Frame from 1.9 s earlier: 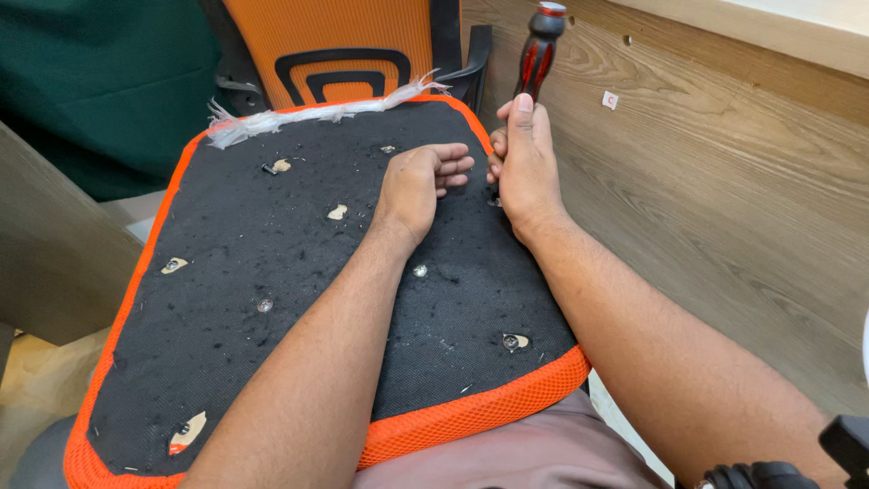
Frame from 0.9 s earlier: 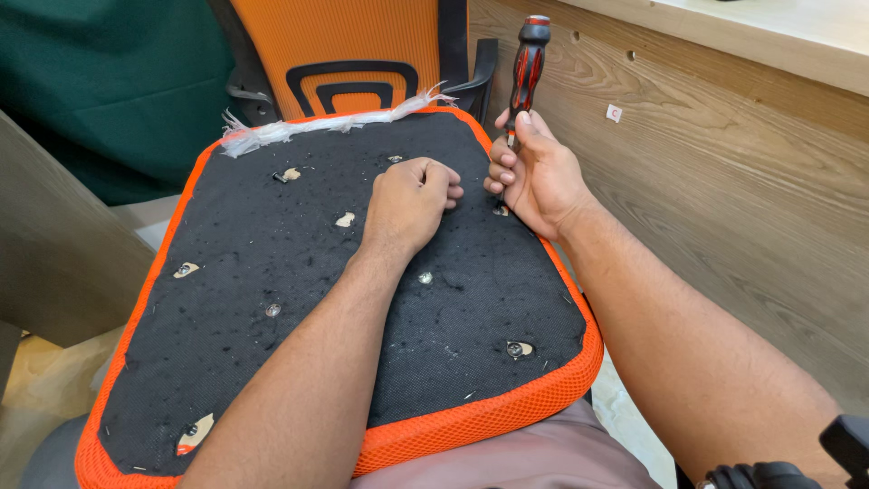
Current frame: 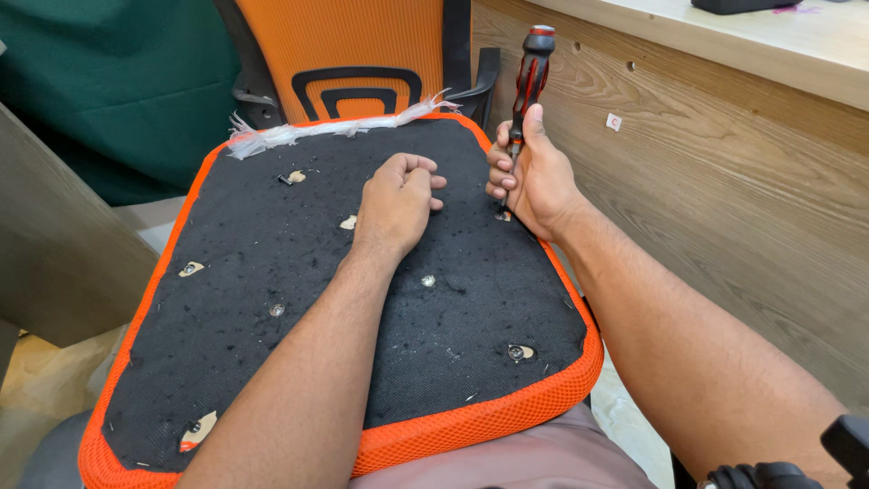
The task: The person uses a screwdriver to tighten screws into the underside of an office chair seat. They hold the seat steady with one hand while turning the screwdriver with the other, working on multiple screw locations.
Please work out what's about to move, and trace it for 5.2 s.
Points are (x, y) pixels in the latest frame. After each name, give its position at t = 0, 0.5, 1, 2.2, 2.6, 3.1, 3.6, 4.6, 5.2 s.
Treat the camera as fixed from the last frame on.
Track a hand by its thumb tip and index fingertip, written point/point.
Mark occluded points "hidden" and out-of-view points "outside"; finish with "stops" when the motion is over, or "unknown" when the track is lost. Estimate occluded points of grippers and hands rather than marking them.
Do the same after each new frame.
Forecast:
red and black screwdriver: (523, 114) (514, 110) (523, 108) (506, 113) (526, 110) (499, 116) (530, 116) (514, 115) (522, 109)
left hand: (418, 171)/(431, 168) (411, 178)/(428, 162) (413, 185)/(436, 174) (425, 186)/(427, 164) (387, 151)/(383, 133) (377, 158)/(369, 136) (377, 166)/(364, 143) (506, 206)/(494, 194) (505, 216)/(495, 215)
right hand: (545, 103)/(507, 143) (529, 104)/(496, 139) (545, 103)/(504, 138) (525, 87)/(492, 127) (560, 81)/(512, 132) (531, 83)/(493, 139) (495, 92)/(509, 144) (482, 109)/(508, 107) (512, 103)/(507, 132)

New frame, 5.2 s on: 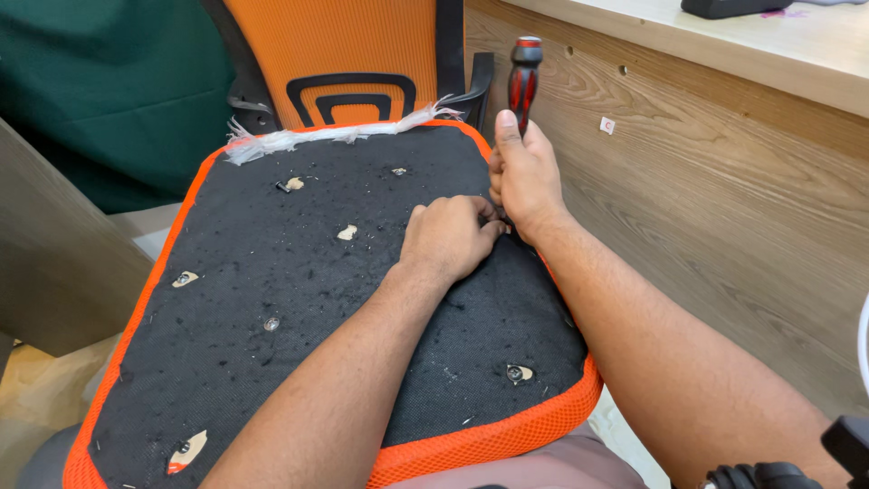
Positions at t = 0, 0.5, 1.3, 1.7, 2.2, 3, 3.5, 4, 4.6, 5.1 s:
red and black screwdriver: (517, 120) (516, 122) (501, 125) (532, 124) (520, 124) (534, 125) (531, 125) (531, 135) (529, 131) (427, 162)
black chair seat cushion with orange trim: (339, 299) (339, 299) (339, 299) (339, 299) (339, 299) (339, 299) (339, 299) (339, 299) (339, 299) (306, 321)
left hand: (501, 225)/(490, 224) (507, 231)/(497, 221) (508, 234)/(496, 229) (513, 237)/(499, 229) (517, 233)/(497, 229) (516, 213)/(510, 211) (518, 219)/(502, 217) (524, 229)/(495, 226) (508, 240)/(498, 231) (301, 249)/(286, 222)
right hand: (507, 113)/(502, 142) (495, 112)/(495, 135) (476, 122)/(485, 138) (508, 117)/(528, 143) (494, 120)/(500, 125) (501, 132)/(523, 113) (502, 118)/(517, 119) (505, 118)/(516, 139) (500, 118)/(524, 149) (418, 140)/(422, 135)

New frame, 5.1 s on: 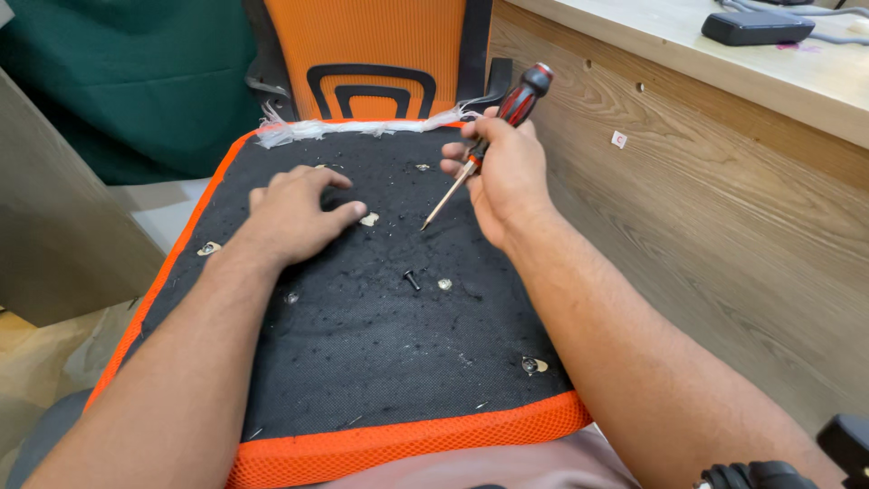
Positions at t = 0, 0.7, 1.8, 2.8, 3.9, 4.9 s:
red and black screwdriver: (489, 139) (432, 170) (308, 162) (303, 165) (308, 160) (297, 171)
left hand: (360, 213)/(344, 188) (279, 209)/(216, 186) (301, 269)/(316, 261) (311, 279)/(311, 268) (314, 269)/(318, 264) (303, 257)/(317, 249)
right hand: (484, 116)/(486, 113) (417, 161)/(431, 156) (287, 178)/(306, 127) (292, 180)/(284, 162) (282, 149)/(287, 166) (287, 193)/(279, 168)

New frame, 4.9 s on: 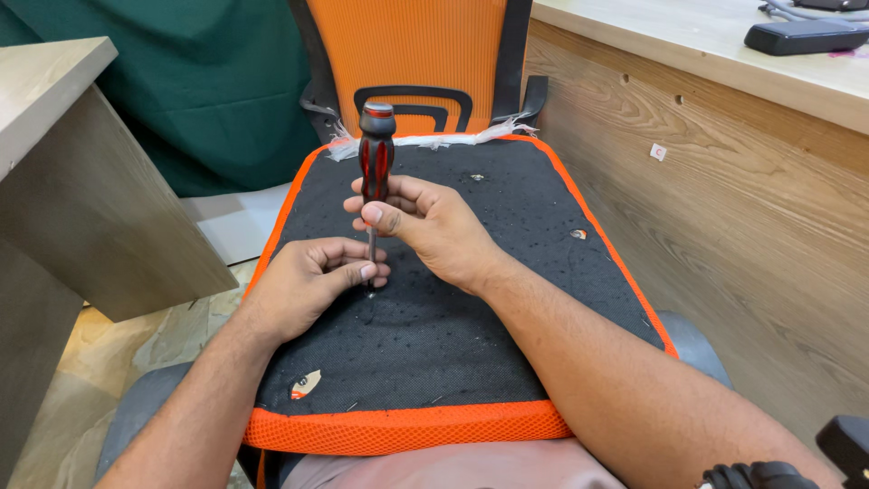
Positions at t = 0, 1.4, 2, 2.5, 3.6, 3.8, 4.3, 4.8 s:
red and black screwdriver: (373, 190) (367, 193) (373, 188) (359, 189) (353, 191) (357, 187) (357, 190) (364, 186)
left hand: (370, 268)/(381, 262) (385, 281)/(377, 268) (377, 275)/(377, 274) (383, 280)/(363, 277) (380, 283)/(376, 273) (376, 272)/(386, 262) (372, 272)/(382, 260) (383, 275)/(373, 268)

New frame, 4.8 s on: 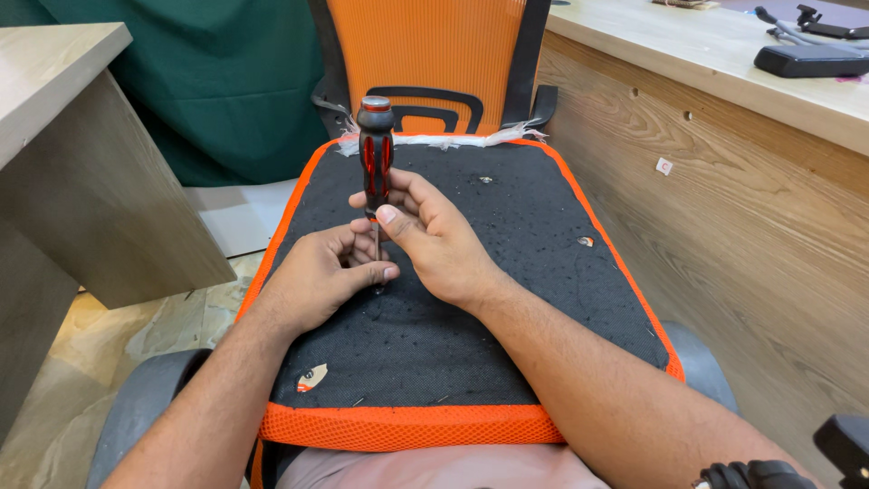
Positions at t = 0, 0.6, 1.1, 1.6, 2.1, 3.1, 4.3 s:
red and black screwdriver: (376, 185) (383, 186) (363, 191) (360, 201) (387, 192) (390, 191) (380, 188)
right hand: (383, 209)/(370, 179) (377, 212)/(374, 180) (370, 229)/(371, 199) (364, 240)/(354, 213) (371, 225)/(369, 201) (373, 230)/(369, 199) (383, 211)/(372, 186)

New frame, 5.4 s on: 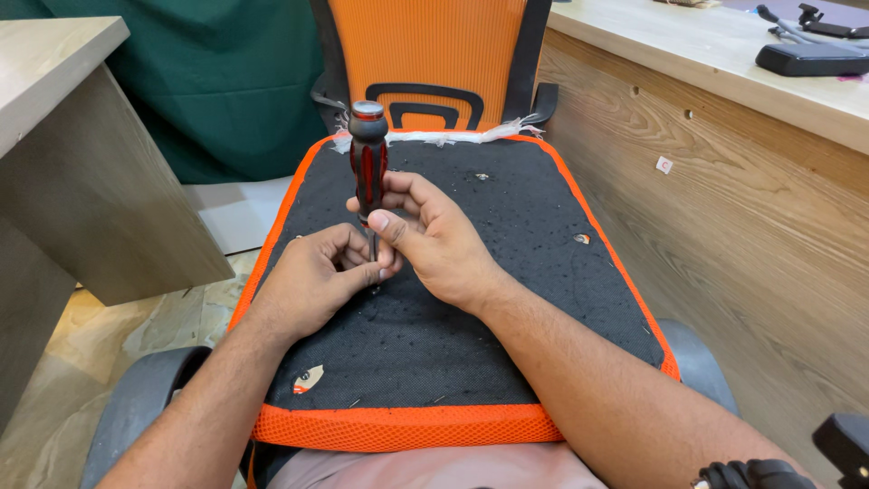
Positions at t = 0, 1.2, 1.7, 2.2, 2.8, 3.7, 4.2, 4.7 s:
red and black screwdriver: (369, 190) (382, 188) (382, 190) (377, 188) (375, 191) (388, 181) (394, 184) (399, 189)
left hand: (385, 270)/(372, 268) (383, 277)/(372, 268) (387, 280)/(376, 272) (383, 273)/(385, 261) (382, 269)/(385, 267) (377, 260)/(390, 258) (384, 266)/(395, 252) (385, 268)/(387, 262)
right hand: (376, 216)/(369, 183) (376, 219)/(366, 198) (375, 219)/(376, 199) (381, 217)/(367, 201) (374, 217)/(356, 204) (386, 205)/(374, 188) (387, 204)/(384, 182) (379, 215)/(385, 196)

